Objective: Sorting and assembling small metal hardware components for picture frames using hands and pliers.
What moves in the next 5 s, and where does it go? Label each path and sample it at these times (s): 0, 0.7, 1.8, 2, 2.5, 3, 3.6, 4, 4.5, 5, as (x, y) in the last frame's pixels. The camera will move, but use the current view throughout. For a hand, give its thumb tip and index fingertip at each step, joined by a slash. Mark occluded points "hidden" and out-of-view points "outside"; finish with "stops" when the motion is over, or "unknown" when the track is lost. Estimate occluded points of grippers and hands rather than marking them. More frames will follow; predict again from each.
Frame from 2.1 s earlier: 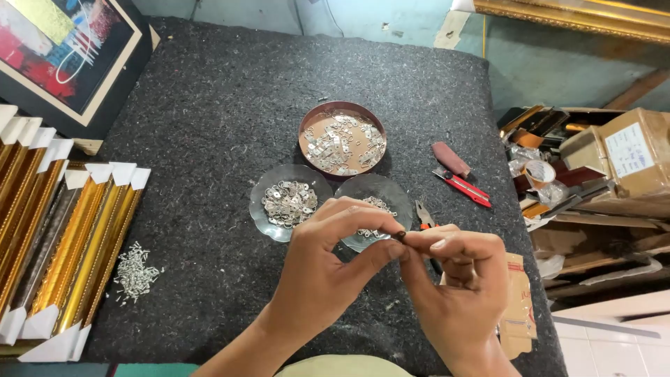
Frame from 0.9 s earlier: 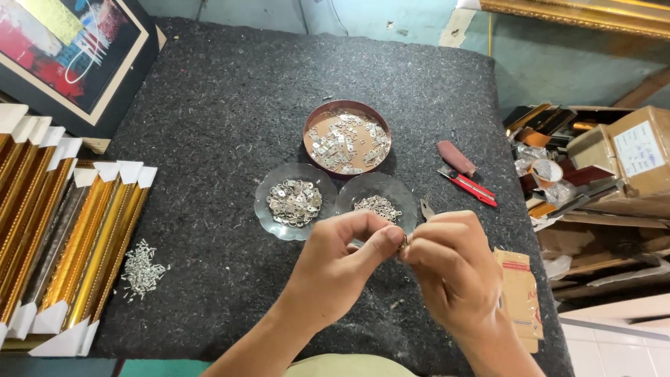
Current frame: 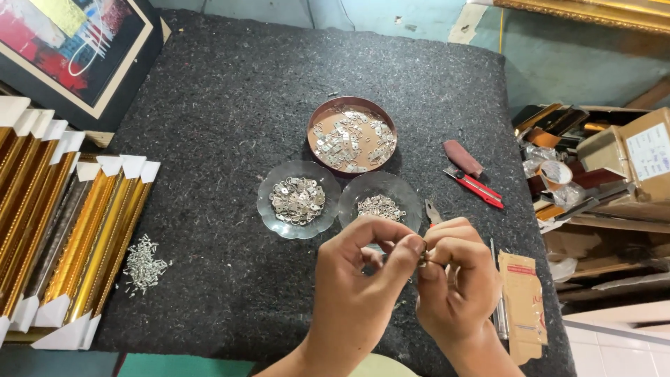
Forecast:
pliers with black and orange handles: (433, 215) (433, 215) (433, 215) (433, 215) (433, 215) (433, 215) (438, 229) (454, 219) (367, 284) (305, 299)
small metal ring hanger: (423, 254) (420, 243) (415, 241) (417, 241) (409, 236) (398, 241) (365, 235) (354, 243) (325, 234) (278, 238)
left hand: (414, 240)/(418, 248) (413, 235)/(415, 244) (408, 248)/(412, 240) (412, 248)/(415, 243) (408, 247)/(412, 236) (389, 241)/(393, 239) (362, 238)/(364, 248) (347, 243)/(350, 240) (313, 233)/(315, 232) (267, 235)/(272, 226)
right hand: (431, 265)/(434, 262) (429, 256)/(446, 251) (423, 243)/(416, 239) (426, 239)/(422, 240) (420, 238)/(420, 225) (408, 244)/(407, 240) (432, 257)/(441, 239) (461, 230)/(461, 249) (406, 286)/(429, 323) (349, 299)/(376, 340)

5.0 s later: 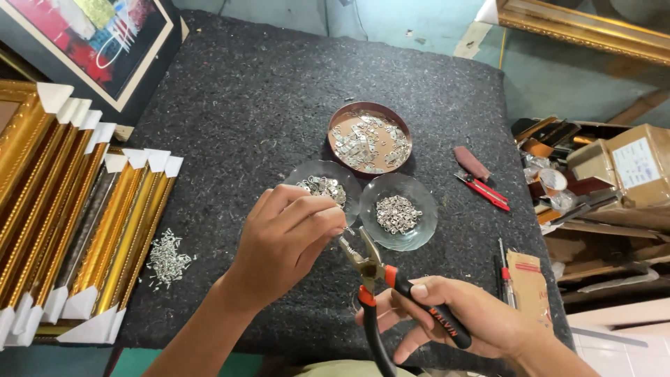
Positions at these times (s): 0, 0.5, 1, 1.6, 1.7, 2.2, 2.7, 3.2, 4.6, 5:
pliers with black and orange handles: (379, 287) (363, 294) (349, 304) (345, 311) (348, 311) (407, 269) (451, 221) (449, 211) stops
small metal ring hanger: (349, 230) (322, 236) (306, 243) (299, 249) (301, 246) (323, 244) (391, 217) hidden hidden hidden
left hand: (340, 228)/(341, 219) (315, 232)/(316, 229) (294, 239)/(298, 234) (289, 249)/(295, 246) (290, 242)/(296, 241) (319, 246)/(324, 253) (390, 219)/(388, 227) (419, 201)/(422, 197) (336, 163)/(343, 162) (334, 137)/(340, 137)
right hand: (409, 289)/(437, 327) (389, 302)/(408, 341) (367, 310)/(344, 341) (354, 318)/(375, 362) (358, 317)/(327, 354) (410, 280)/(417, 299) (445, 254)/(456, 231) (445, 254)/(455, 230) (411, 172)/(411, 164) (382, 142)/(376, 137)

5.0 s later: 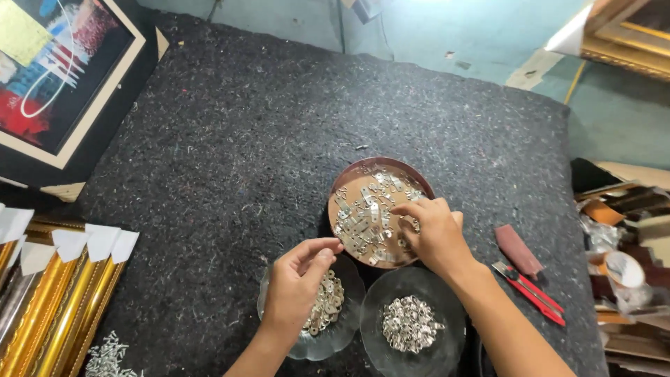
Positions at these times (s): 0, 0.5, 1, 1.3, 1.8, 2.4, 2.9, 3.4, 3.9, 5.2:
small metal hanger plate: hidden hidden hidden hidden (374, 206) (436, 376) outside outside outside outside
small metal D-ring: hidden hidden hidden hidden (413, 261) (448, 368) outside outside outside outside
left hand: (330, 250)/(340, 243) (351, 205)/(357, 203) (370, 165)/(374, 174) (368, 176)/(374, 183) (380, 225)/(378, 210) (432, 372)/(422, 361) outside outside outside outside
right hand: (401, 225)/(393, 217) (388, 212)/(398, 206) (391, 213)/(403, 219) (410, 232)/(416, 239) (416, 269)/(414, 252) outside/(448, 368) outside outside outside outside

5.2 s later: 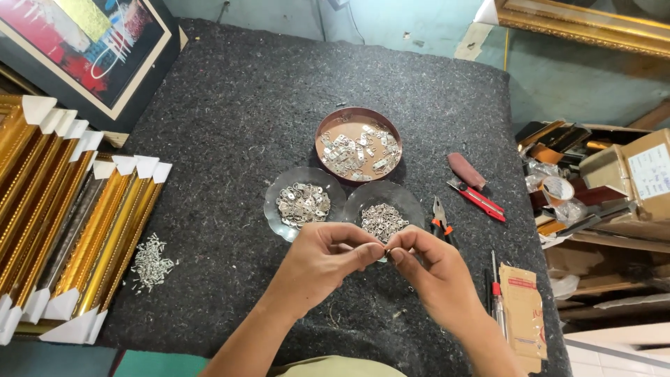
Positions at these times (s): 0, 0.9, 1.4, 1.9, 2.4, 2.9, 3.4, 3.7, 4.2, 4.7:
small metal hanger plate: (385, 250) (401, 250) (397, 251) (394, 251) (388, 254) (395, 242) (399, 246) (398, 242) (397, 237) (400, 236)
small metal D-ring: (388, 250) (404, 251) (400, 252) (396, 253) (390, 255) (397, 242) (401, 246) (402, 244) (402, 240) (403, 236)
left hand: (383, 247)/(384, 255) (399, 265)/(396, 248) (394, 253)/(388, 254) (393, 256)/(388, 251) (391, 266)/(387, 252) (391, 246)/(392, 244) (392, 245)/(400, 243) (401, 255)/(402, 258) (392, 247)/(391, 247) (399, 243)/(397, 232)
right hand: (391, 250)/(389, 258) (415, 247)/(409, 252) (407, 250)/(407, 261) (404, 253)/(405, 264) (397, 257)/(397, 253) (405, 246)/(404, 255) (410, 240)/(400, 257) (405, 252)/(384, 251) (407, 241)/(400, 252) (413, 236)/(407, 248)

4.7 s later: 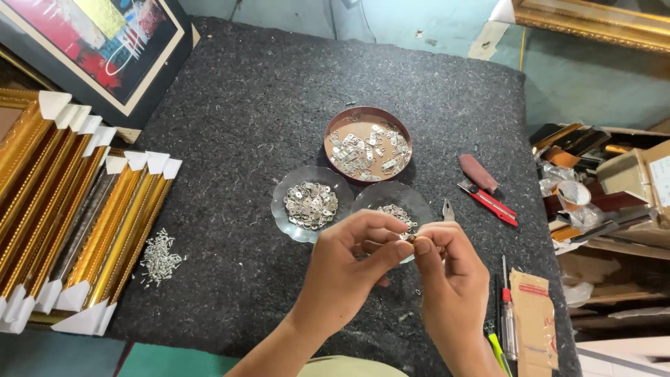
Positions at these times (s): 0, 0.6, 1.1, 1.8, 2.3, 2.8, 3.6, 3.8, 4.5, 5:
pliers with black and orange handles: (448, 213) (448, 213) (448, 213) (448, 213) (454, 227) (493, 212) (469, 214) (448, 216) (346, 259) (352, 291)
small metal hanger plate: (409, 239) (409, 238) (403, 240) (371, 229) (330, 259) (336, 251) (374, 244) (365, 239) (276, 225) (335, 235)
small metal D-ring: (412, 239) (411, 238) (405, 240) (356, 254) (331, 261) (336, 252) (375, 244) (367, 241) (351, 238) (337, 235)
left hand: (409, 246)/(407, 235) (405, 242)/(407, 238) (401, 246)/(402, 240) (370, 234)/(374, 233) (326, 262)/(332, 255) (331, 253)/(335, 246) (370, 244)/(382, 242) (361, 243)/(368, 242) (269, 224)/(274, 224) (329, 225)/(328, 225)
right hand: (423, 239)/(416, 251) (421, 244)/(409, 250) (408, 247)/(406, 251) (406, 244)/(398, 229) (437, 254)/(452, 235) (486, 228)/(479, 239) (461, 228)/(459, 233) (439, 225)/(443, 237) (360, 273)/(340, 264) (369, 298)/(337, 316)

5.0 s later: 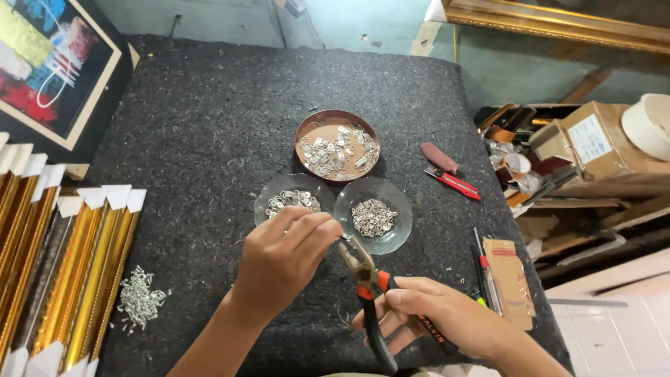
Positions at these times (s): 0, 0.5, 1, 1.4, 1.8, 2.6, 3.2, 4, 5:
pliers with black and orange handles: (375, 287) (448, 279) (476, 277) (445, 257) (427, 209) stops
small metal hanger plate: (344, 238) (417, 236) (451, 238) (394, 267) hidden hidden hidden hidden hidden
left hand: (336, 229)/(336, 230) (412, 230)/(418, 228) (443, 230)/(454, 232) (393, 274)/(392, 279) (369, 235)/(367, 224) (290, 261)/(260, 234) (276, 251)/(253, 228) (301, 137)/(287, 115) (332, 128)/(333, 131)
right hand: (387, 292)/(356, 316) (459, 282)/(448, 318) (486, 283)/(483, 304) (455, 268)/(448, 271) (430, 240)/(433, 219) (421, 254)/(432, 226) (416, 236)/(429, 212) (344, 148)/(348, 145) (357, 154)/(357, 159)

